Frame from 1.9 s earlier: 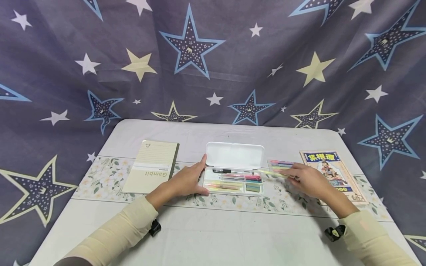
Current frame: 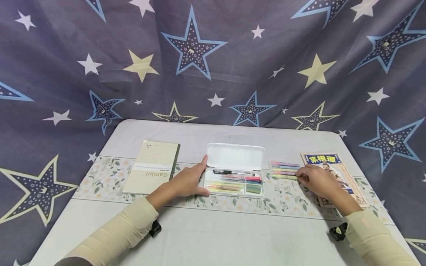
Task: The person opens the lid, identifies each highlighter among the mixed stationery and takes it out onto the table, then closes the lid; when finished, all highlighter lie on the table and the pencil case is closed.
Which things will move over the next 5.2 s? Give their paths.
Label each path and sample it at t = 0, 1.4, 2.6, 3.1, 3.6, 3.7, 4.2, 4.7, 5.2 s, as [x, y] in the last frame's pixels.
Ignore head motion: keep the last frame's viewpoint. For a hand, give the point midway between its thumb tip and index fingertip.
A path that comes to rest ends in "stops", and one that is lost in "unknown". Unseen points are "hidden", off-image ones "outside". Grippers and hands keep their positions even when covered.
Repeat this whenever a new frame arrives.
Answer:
orange highlighter: [225, 188] [225, 188] [225, 188] [224, 188] [223, 188] [223, 188] [236, 186] [254, 182] [268, 179]
right hand: [292, 178] [265, 177] [232, 188] [233, 190] [231, 192] [231, 192] [244, 187] [261, 183] [275, 180]

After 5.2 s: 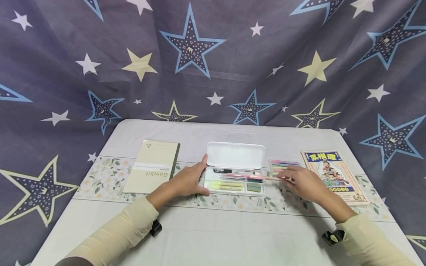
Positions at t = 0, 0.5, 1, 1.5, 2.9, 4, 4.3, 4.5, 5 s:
orange highlighter: [268, 178] [278, 177] [283, 179] [286, 178] stops
right hand: [275, 179] [285, 178] [291, 180] [295, 179] [289, 177] [250, 180] [242, 182] [238, 184] [234, 187]

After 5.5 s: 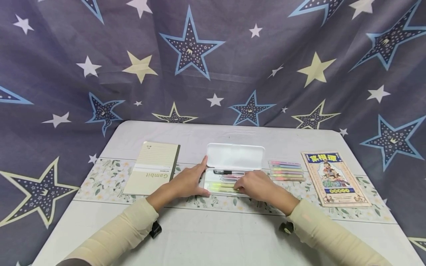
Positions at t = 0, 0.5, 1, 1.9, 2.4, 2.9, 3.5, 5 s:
yellow highlighter: [226, 185] [225, 186] [229, 186] [252, 184] [267, 182] [279, 182] [289, 183] [289, 182]
right hand: [235, 191] [232, 190] [246, 187] [262, 182] [275, 183] [288, 183] [297, 185] [296, 180]

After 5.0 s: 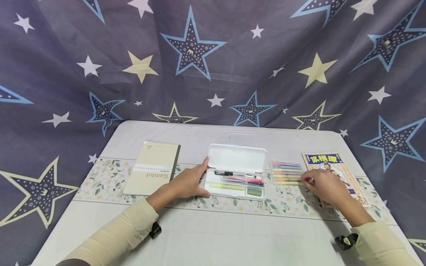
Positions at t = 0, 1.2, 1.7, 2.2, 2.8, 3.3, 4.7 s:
yellow highlighter: [228, 186] [228, 186] [228, 186] [228, 186] [226, 186] [226, 188] [241, 183]
right hand: [296, 181] [245, 185] [237, 187] [239, 189] [240, 189] [238, 190] [249, 183]

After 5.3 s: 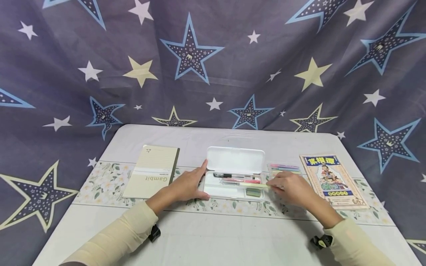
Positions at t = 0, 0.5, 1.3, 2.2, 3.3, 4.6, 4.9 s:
yellow highlighter: [256, 185] [272, 188] [285, 189] [289, 188] [285, 189] stops
right hand: [264, 185] [280, 188] [294, 190] [297, 189] [283, 173] [259, 154] [259, 155]

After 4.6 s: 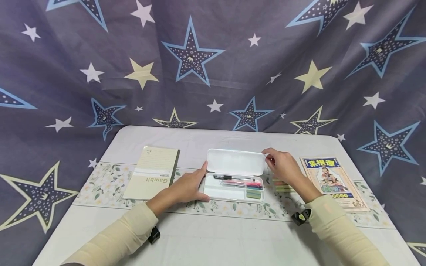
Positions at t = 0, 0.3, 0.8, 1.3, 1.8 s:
white hinged pencil case: [235, 175] [235, 175] [235, 180] [234, 185] [233, 186]
right hand: [259, 156] [260, 156] [261, 165] [257, 183] [252, 191]

